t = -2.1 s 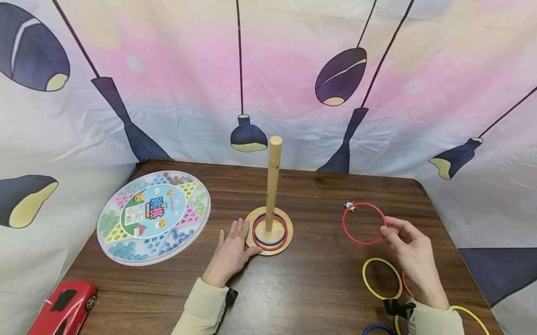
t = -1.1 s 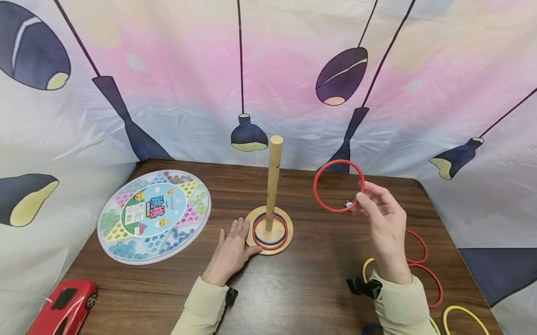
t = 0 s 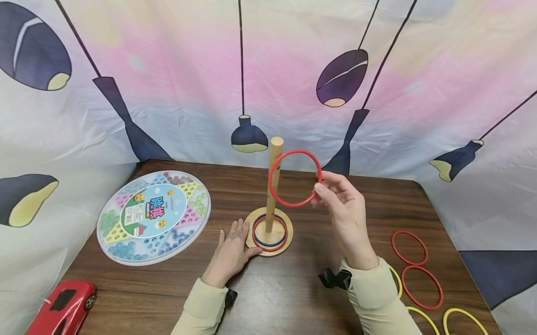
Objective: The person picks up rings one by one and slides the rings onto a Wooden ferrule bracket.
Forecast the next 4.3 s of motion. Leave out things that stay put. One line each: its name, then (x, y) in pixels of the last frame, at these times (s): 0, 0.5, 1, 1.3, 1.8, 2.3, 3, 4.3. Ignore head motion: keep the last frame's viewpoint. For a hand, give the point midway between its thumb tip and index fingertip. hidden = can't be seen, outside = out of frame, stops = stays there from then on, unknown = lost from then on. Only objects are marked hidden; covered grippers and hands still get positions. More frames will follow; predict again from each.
red plastic ring: (295, 178) (288, 175) (286, 167) (284, 163) (276, 165) (276, 193) (272, 229) (271, 231)
right hand: (311, 181) (301, 178) (299, 170) (298, 165) (293, 167) (288, 193) (282, 222) (277, 228)

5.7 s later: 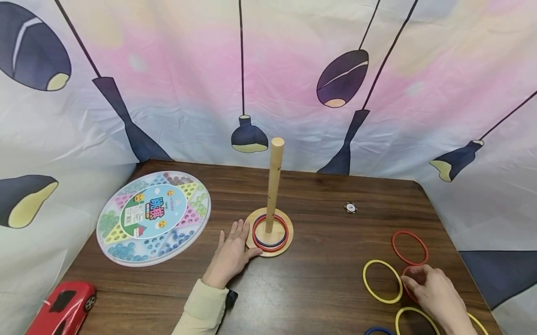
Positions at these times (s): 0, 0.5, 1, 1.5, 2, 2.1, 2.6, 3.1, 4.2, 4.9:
red plastic ring: (422, 288) (422, 287) (421, 288) (422, 287) (420, 287) (420, 287) (421, 283) (429, 275) (423, 247) (378, 219)
right hand: (398, 275) (401, 284) (398, 288) (399, 291) (397, 295) (397, 294) (405, 292) (423, 280) (439, 252) (396, 225)

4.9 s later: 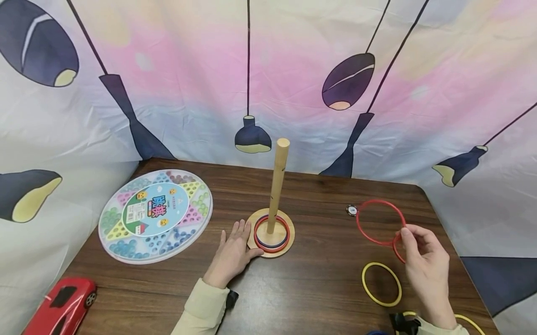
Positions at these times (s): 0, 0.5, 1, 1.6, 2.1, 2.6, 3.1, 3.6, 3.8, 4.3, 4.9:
red plastic ring: (381, 222) (352, 205) (330, 190) (297, 179) (283, 170) (282, 165) (283, 163) (283, 192) (285, 207) (280, 224) (277, 231)
right hand: (398, 229) (370, 211) (348, 194) (316, 182) (304, 174) (302, 171) (300, 170) (296, 192) (296, 204) (290, 218) (287, 224)

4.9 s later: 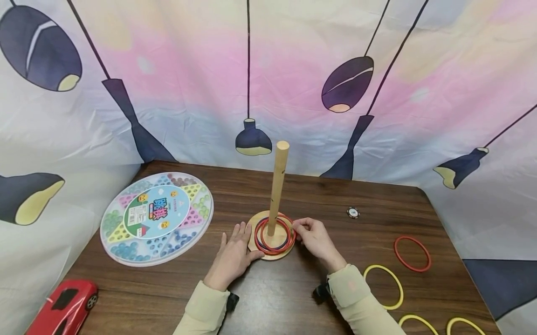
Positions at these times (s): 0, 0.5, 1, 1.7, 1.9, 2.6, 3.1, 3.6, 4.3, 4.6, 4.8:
right hand: (287, 226) (285, 227) (283, 227) (280, 229) (280, 230) (278, 230) (280, 232) (292, 235) (338, 246) (360, 253) (378, 260)

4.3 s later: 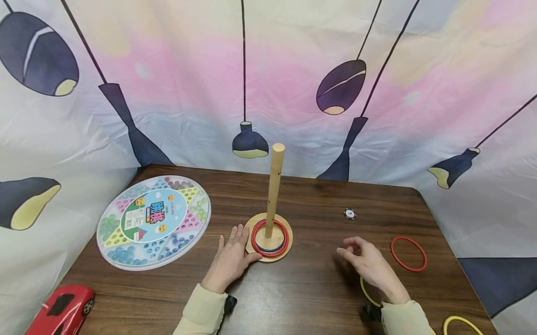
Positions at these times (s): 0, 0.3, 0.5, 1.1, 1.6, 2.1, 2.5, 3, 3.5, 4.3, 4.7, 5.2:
yellow plastic ring: (379, 288) (379, 288) (379, 288) (379, 288) (379, 286) (377, 287) (377, 287) (374, 286) (369, 277) (358, 252) (346, 240) (332, 224)
right hand: (334, 247) (357, 253) (374, 260) (397, 277) (387, 289) (384, 289) (385, 288) (383, 283) (380, 272) (371, 249) (358, 240) (344, 229)

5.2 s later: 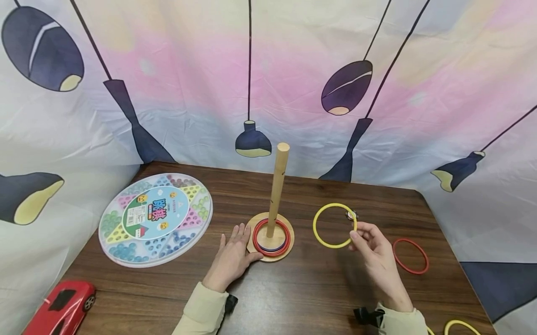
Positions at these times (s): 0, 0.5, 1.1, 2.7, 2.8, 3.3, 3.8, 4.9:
yellow plastic ring: (335, 225) (319, 218) (303, 211) (282, 181) (282, 181) (287, 171) (288, 167) (282, 195)
right hand: (346, 230) (330, 223) (315, 215) (294, 194) (294, 194) (298, 188) (298, 185) (291, 205)

